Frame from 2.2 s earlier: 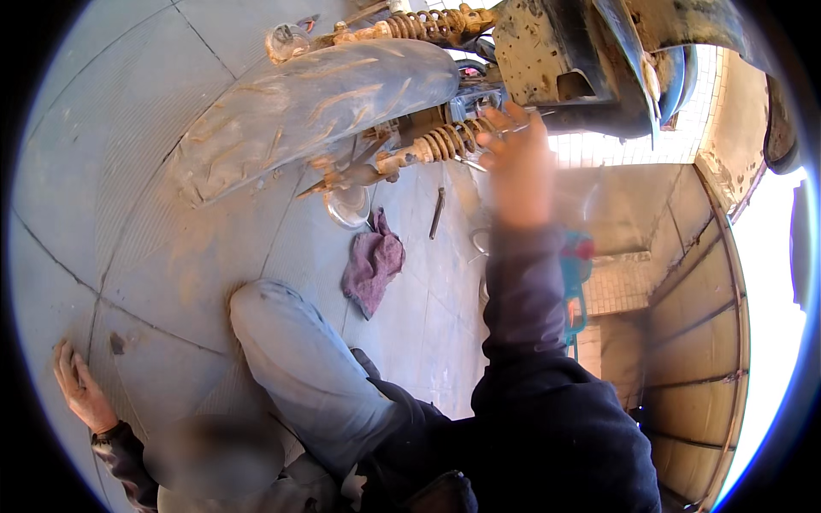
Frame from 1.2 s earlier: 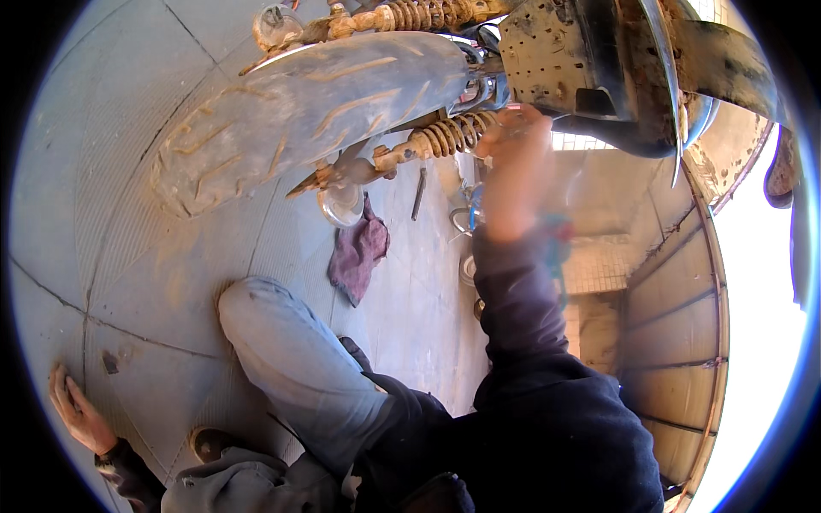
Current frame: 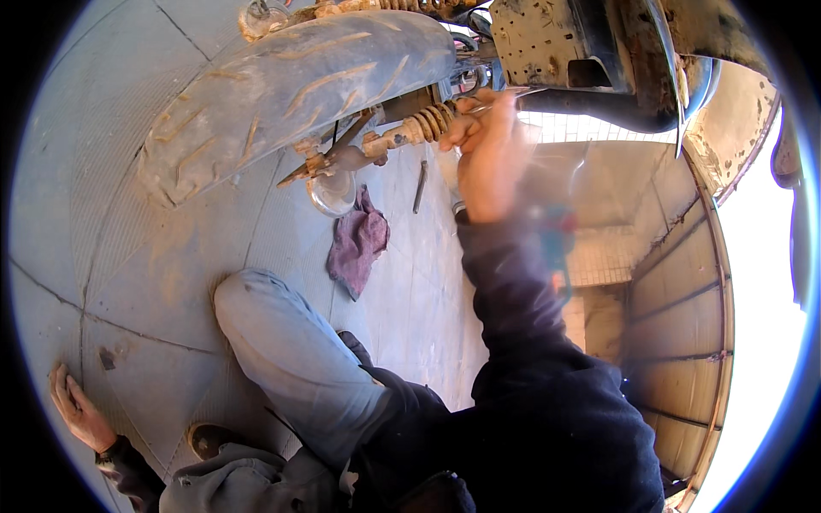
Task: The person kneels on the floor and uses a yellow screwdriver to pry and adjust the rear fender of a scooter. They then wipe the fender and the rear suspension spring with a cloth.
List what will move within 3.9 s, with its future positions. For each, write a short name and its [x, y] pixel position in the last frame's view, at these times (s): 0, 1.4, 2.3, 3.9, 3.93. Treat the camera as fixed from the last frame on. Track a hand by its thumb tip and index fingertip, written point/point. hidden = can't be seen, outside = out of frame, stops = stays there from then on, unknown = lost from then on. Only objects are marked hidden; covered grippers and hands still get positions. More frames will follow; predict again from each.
silver multi-hole wrench: [505, 100] [524, 119] [509, 117] [598, 88] [599, 87]
left hand: [66, 380]/[59, 366] [73, 401]/[66, 388] [117, 428]/[110, 419] [132, 420]/[132, 415] [134, 421]/[134, 416]
right hand: [515, 94]/[478, 94] [507, 125]/[477, 125] [484, 130]/[470, 130] [584, 86]/[563, 94] [586, 85]/[564, 93]

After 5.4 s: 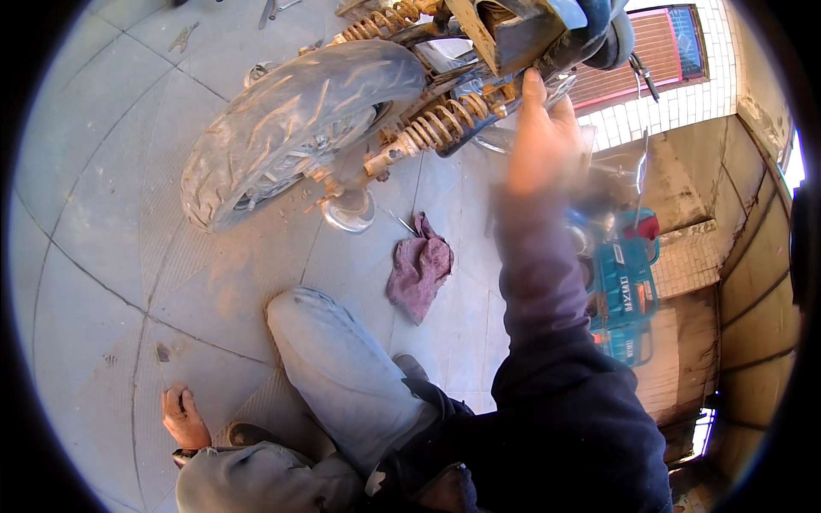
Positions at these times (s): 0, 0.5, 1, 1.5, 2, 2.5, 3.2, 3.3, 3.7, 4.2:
silver multi-hole wrench: [557, 90] [554, 89] [547, 97] [539, 98] [531, 98] [529, 124] [390, 254] [404, 248] [410, 296] [437, 258]
purple cloth: [419, 268] [419, 268] [419, 268] [419, 268] [419, 268] [419, 268] [419, 268] [417, 269] [404, 287] [404, 305]
left hand: [184, 394]/[183, 390] [184, 397]/[183, 392] [181, 396]/[180, 390] [171, 398]/[170, 391] [172, 373]/[171, 368] [174, 263]/[179, 238] [375, 211]/[370, 199] [380, 207]/[376, 196] [375, 207]/[372, 200] [380, 210]/[378, 204]
right hand: [528, 73]/[533, 78] [526, 73]/[527, 70] [518, 84]/[536, 83] [511, 82]/[528, 82] [507, 85]/[527, 88] [509, 108]/[531, 103] [387, 261]/[390, 254] [403, 254]/[404, 248] [412, 301]/[413, 300] [429, 265]/[435, 264]

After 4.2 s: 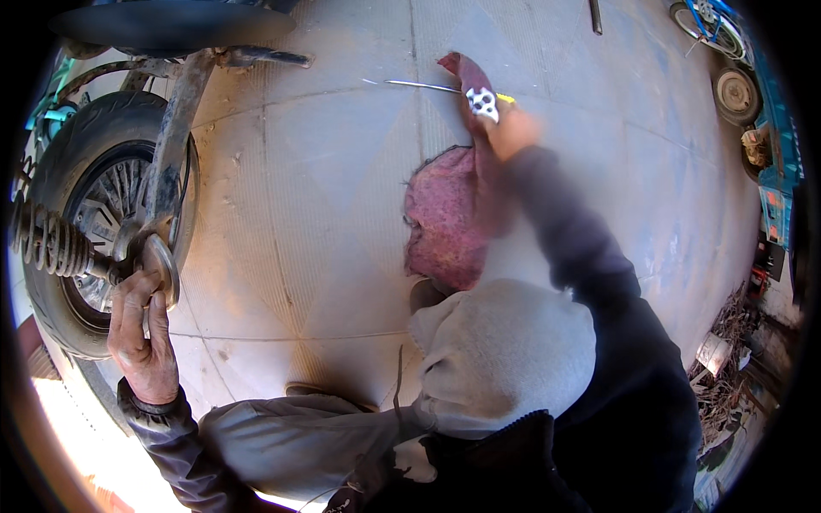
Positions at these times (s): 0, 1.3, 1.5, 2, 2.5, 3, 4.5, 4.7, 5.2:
silver multi-hole wrench: [485, 108] [421, 220] stops
purple cloth: [455, 199] [419, 211] stops
yellow-handled screwdriver: [457, 91] [394, 63] [183, 154] [72, 328] [79, 323] [55, 319] hidden hidden [30, 293]
left hand: [154, 296]/[153, 282] [77, 356]/[72, 336] [40, 329]/[42, 299] unknown
right hand: [480, 122]/[491, 114] [388, 119]/[400, 142] [228, 230]/[263, 235] [116, 369]/[136, 343] [116, 346]/[135, 329] [99, 339]/[117, 317] [79, 303]/[94, 273] [80, 313]/[88, 282] [95, 330]/[101, 299]

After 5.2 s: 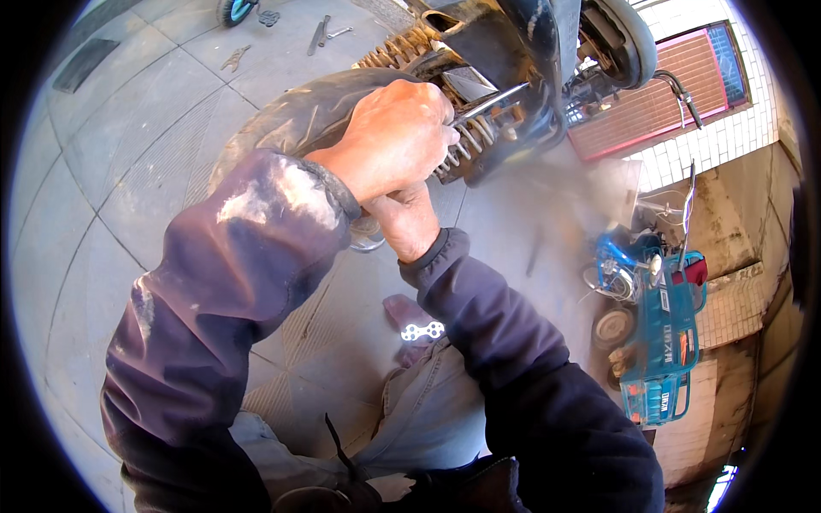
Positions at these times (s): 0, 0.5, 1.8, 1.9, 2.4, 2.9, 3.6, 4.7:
yellow-handled screwdriver: [449, 126] [453, 121] [436, 133] [421, 149] [420, 148] [423, 153] [423, 152] [449, 125]
left hand: [448, 135]/[432, 132] [446, 132]/[426, 125] [442, 134]/[424, 125] [441, 134]/[427, 124] [432, 138]/[419, 127] [446, 137]/[430, 130] stops
right hand: [358, 178]/[350, 174] [353, 185]/[345, 188] [359, 183]/[353, 182] [361, 179]/[353, 181] [364, 173]/[351, 175] [366, 179]/[351, 173] [367, 171]/[355, 162] [362, 161]/[362, 145]

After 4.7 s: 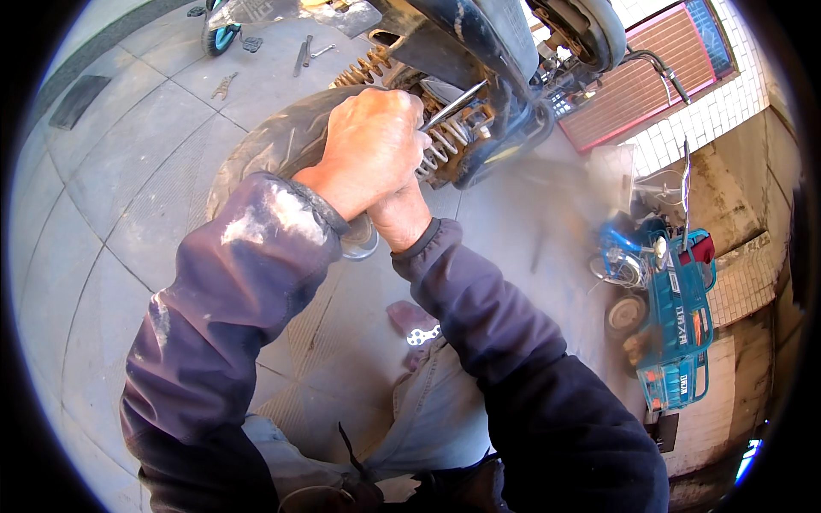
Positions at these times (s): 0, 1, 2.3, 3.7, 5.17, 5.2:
yellow-handled screwdriver: [421, 131] [404, 136] [402, 147] [393, 148] stops
left hand: [423, 140]/[404, 131] [415, 131]/[403, 127] [411, 134]/[404, 127] [399, 146]/[394, 130] [392, 151]/[384, 144] [392, 150]/[386, 144]
right hand: [342, 175]/[342, 160] [321, 198]/[332, 195] [328, 196]/[337, 200] [339, 177]/[353, 179] [341, 189]/[347, 195] [342, 188]/[348, 194]

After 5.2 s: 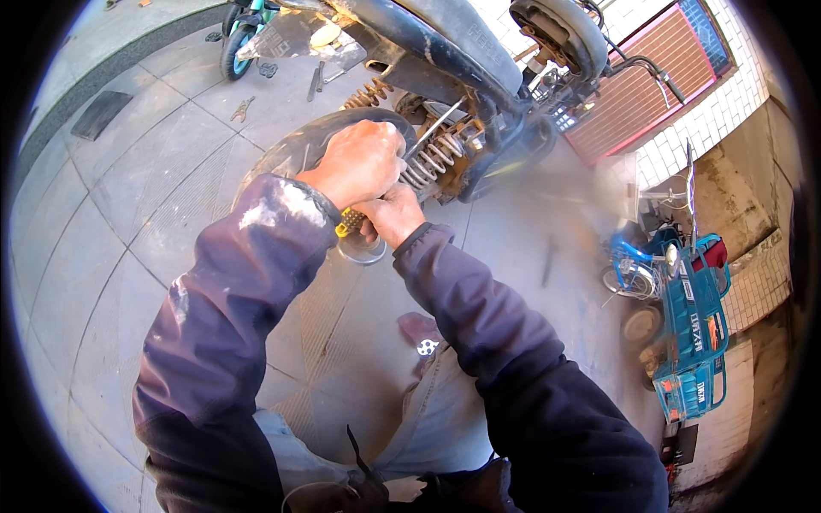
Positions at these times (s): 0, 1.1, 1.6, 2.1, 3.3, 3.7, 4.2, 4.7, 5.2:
yellow-handled screwdriver: [398, 167] [408, 158] [411, 188] [418, 238] [437, 171] [453, 200] [491, 159] [540, 171] [522, 173]
left hand: [393, 164]/[389, 160] [395, 116]/[392, 116] [379, 88]/[383, 99] [362, 175]/[347, 181] [399, 140]/[384, 169] [342, 86]/[328, 126] [309, 61]/[313, 80] [441, 109]/[437, 141] [468, 88]/[479, 124]
right hand: [351, 200]/[357, 206] [363, 180]/[363, 186] [382, 209]/[376, 219] [409, 273]/[416, 276] [464, 209]/[463, 175] [502, 205]/[494, 173] [533, 187]/[535, 160] [579, 236]/[588, 203] [555, 269]/[574, 245]

